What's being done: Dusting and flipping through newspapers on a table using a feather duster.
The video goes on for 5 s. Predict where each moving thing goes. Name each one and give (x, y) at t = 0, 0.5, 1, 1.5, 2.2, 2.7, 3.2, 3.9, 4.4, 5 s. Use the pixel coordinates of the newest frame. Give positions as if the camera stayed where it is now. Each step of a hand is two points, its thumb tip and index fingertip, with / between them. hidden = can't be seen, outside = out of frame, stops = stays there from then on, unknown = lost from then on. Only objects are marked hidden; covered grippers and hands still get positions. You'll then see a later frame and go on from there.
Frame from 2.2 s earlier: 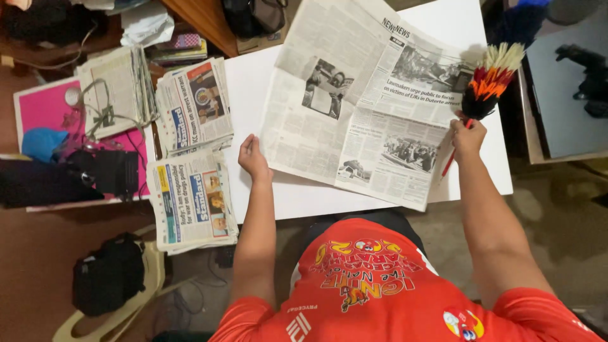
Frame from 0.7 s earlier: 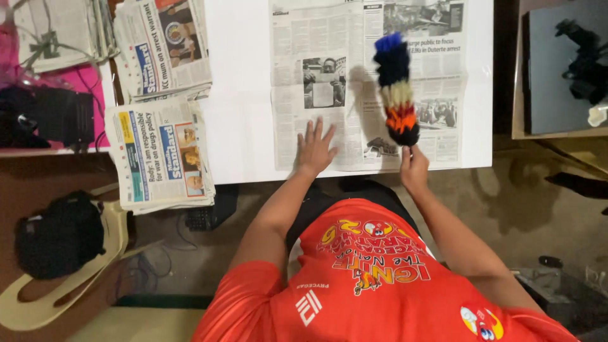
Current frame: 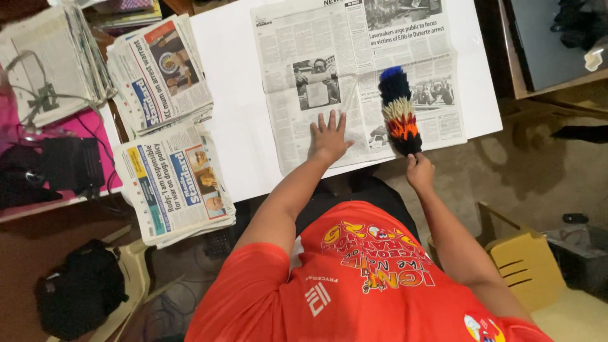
multicolored feather duster: (400, 114) (399, 116) (429, 84) (404, 88) (407, 81) (404, 79) (403, 79) (406, 78) (360, 61) (293, 94)
open black-and-white newspaper: (359, 76) (360, 75) (361, 74) (357, 80) hidden hidden hidden (355, 70) (360, 63) (360, 63)
left hand: (353, 140)/(344, 114) (367, 133)/(362, 107) (353, 100)/(346, 101) (288, 108)/(253, 109) unknown
right hand: (410, 153)/(412, 158) (409, 155)/(410, 158) (426, 135)/(431, 138) (409, 136)/(421, 137) (410, 125)/(421, 130) (404, 127)/(417, 130) (404, 127)/(416, 131) (414, 119)/(419, 126) (346, 125)/(344, 122) (352, 116)/(353, 92)

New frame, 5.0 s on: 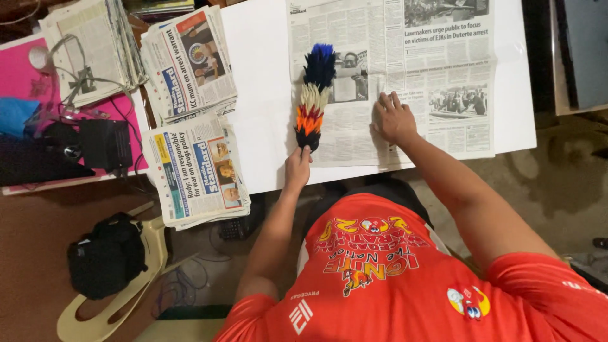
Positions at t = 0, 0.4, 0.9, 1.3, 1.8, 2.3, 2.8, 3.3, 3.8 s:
multicolored feather duster: (314, 100) (305, 117) (305, 131) (343, 154) (311, 142) (347, 138) (316, 103) (282, 75) (311, 38)
left hand: (307, 146)/(308, 158) (301, 162)/(302, 173) (300, 172)/(301, 181) (314, 188)/(310, 190) (298, 187)/(298, 187) (310, 170)/(310, 171) (300, 143)/(301, 146) (292, 114)/(294, 119) (296, 83)/(295, 86)
right hand: (374, 125)/(378, 101) (368, 121)/(374, 93) (367, 109)/(371, 81) (378, 96)/(386, 76) (378, 157)/(367, 138) (374, 162)/(366, 142) (374, 162)/(365, 141) (372, 160)/(363, 139) (371, 157)/(363, 138)

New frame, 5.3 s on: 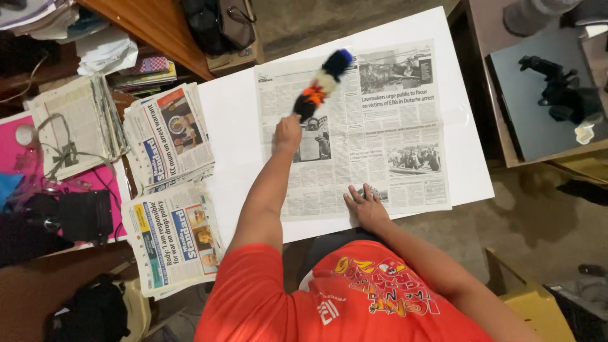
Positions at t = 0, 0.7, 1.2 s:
multicolored feather duster: (320, 87) (280, 127) (335, 161)
left hand: (297, 116)/(296, 121) (281, 172)/(286, 180) (338, 215)/(342, 213)
right hand: (360, 210)/(345, 194) (360, 218)/(347, 200) (334, 211)/(333, 218)

